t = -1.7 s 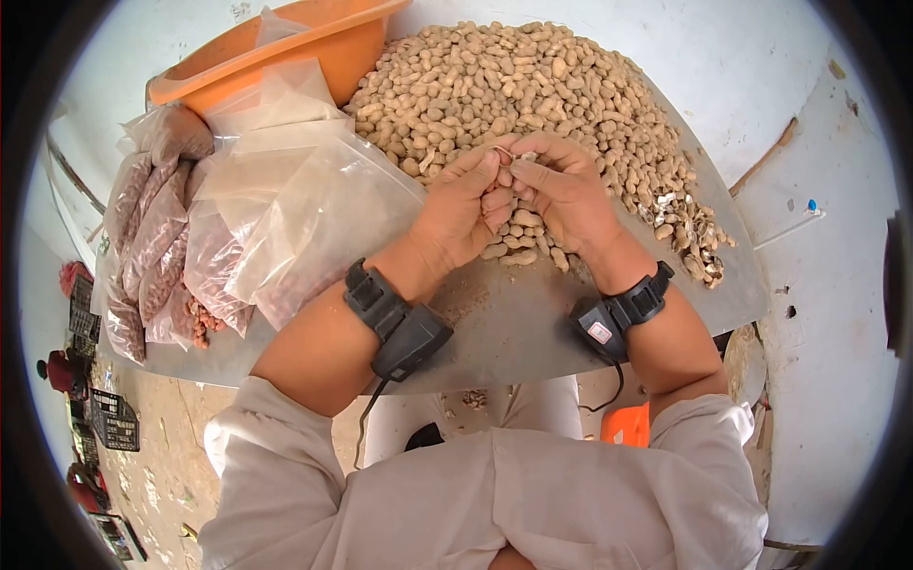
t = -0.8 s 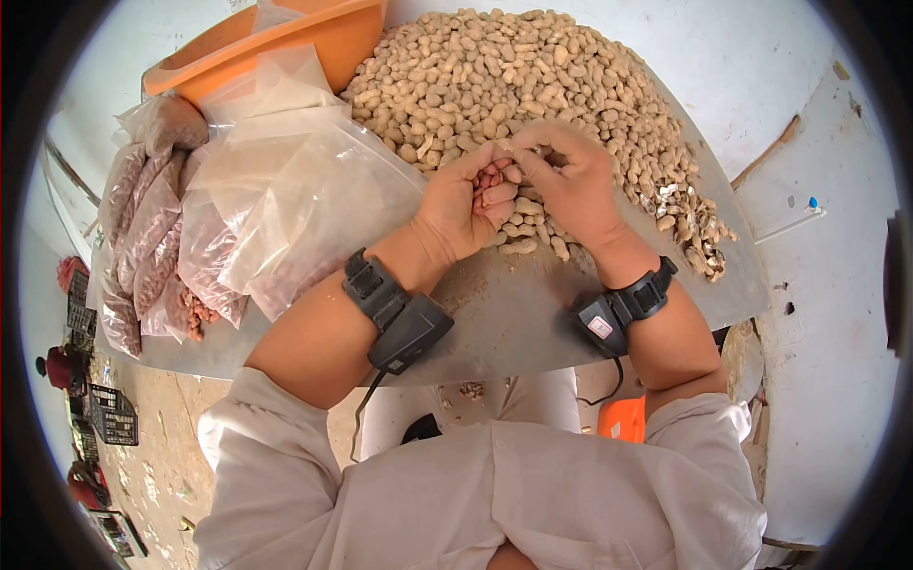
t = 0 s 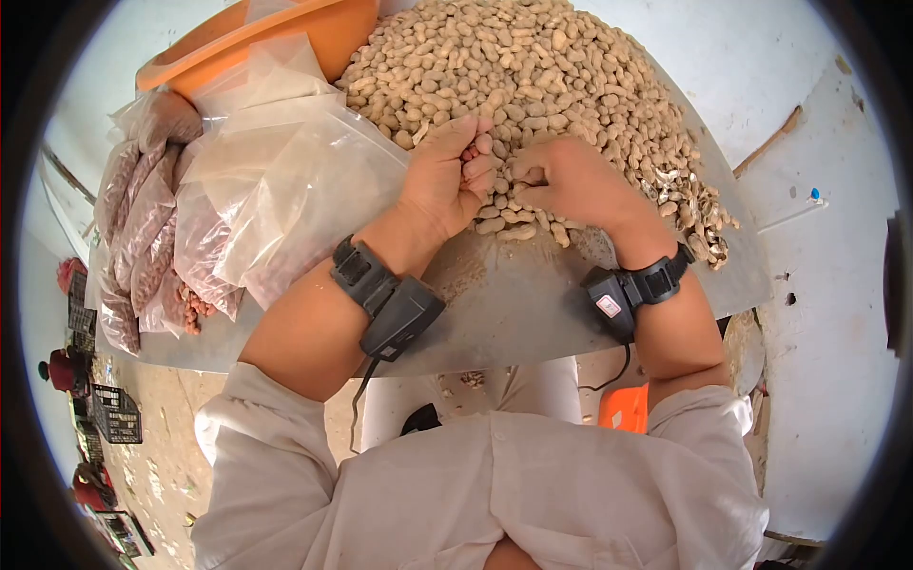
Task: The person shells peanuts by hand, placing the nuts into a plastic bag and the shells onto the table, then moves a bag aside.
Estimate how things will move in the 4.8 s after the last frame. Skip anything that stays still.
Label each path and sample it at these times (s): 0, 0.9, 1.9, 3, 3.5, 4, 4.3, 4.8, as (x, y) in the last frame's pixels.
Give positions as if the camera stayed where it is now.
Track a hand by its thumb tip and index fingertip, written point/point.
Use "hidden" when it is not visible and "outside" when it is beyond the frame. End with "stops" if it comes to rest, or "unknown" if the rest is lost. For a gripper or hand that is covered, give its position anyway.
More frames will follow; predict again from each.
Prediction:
handful of red peanut kernels: (469, 157) (475, 140) (465, 136) (464, 135) (503, 173) (478, 149) (498, 166) (528, 197)
tan peanut pod: hidden (511, 130) (510, 121) (545, 102) hidden hidden hidden hidden
left hand: (469, 116)/(484, 125) (509, 134)/(512, 124) (501, 123)/(509, 119) (498, 127)/(497, 107) (509, 129)/(529, 152) (467, 106)/(491, 117) (550, 146)/(541, 146) (451, 87)/(452, 79)
right hand: (528, 190)/(524, 176) (528, 129)/(515, 122) (522, 126)/(505, 136) (561, 100)/(552, 108) (627, 86)/(577, 78) (518, 109)/(486, 113) (541, 123)/(494, 101) (567, 163)/(517, 143)

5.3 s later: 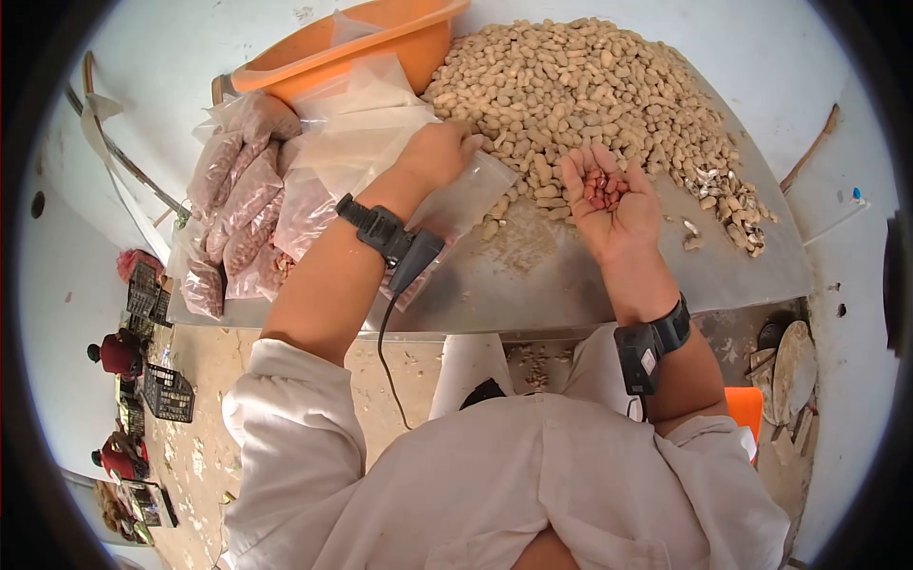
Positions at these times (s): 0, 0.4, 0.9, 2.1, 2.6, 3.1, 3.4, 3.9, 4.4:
clear plastic bag with kernels: (439, 207) (432, 205) (402, 200) (400, 191) (390, 178) stops
handful of red peanut kernels: (603, 190) (576, 172) (486, 137) hidden hidden hidden hidden hidden hidden
left hand: (480, 141)/(465, 142) (454, 155)/(452, 149) (446, 169)/(441, 140) (386, 120)/(390, 107) (517, 77)/(530, 63) (533, 122)/(544, 113) (533, 127)/(541, 116) (541, 143)/(542, 123) (499, 108)/(505, 98)
right hand: (635, 163)/(595, 149) (603, 141)/(564, 136) (496, 93)/(467, 109) (486, 219)/(472, 216) (565, 142)/(553, 136) (589, 185)/(582, 170) (572, 161)/(571, 157) (575, 160)/(569, 149) (563, 139)/(560, 137)

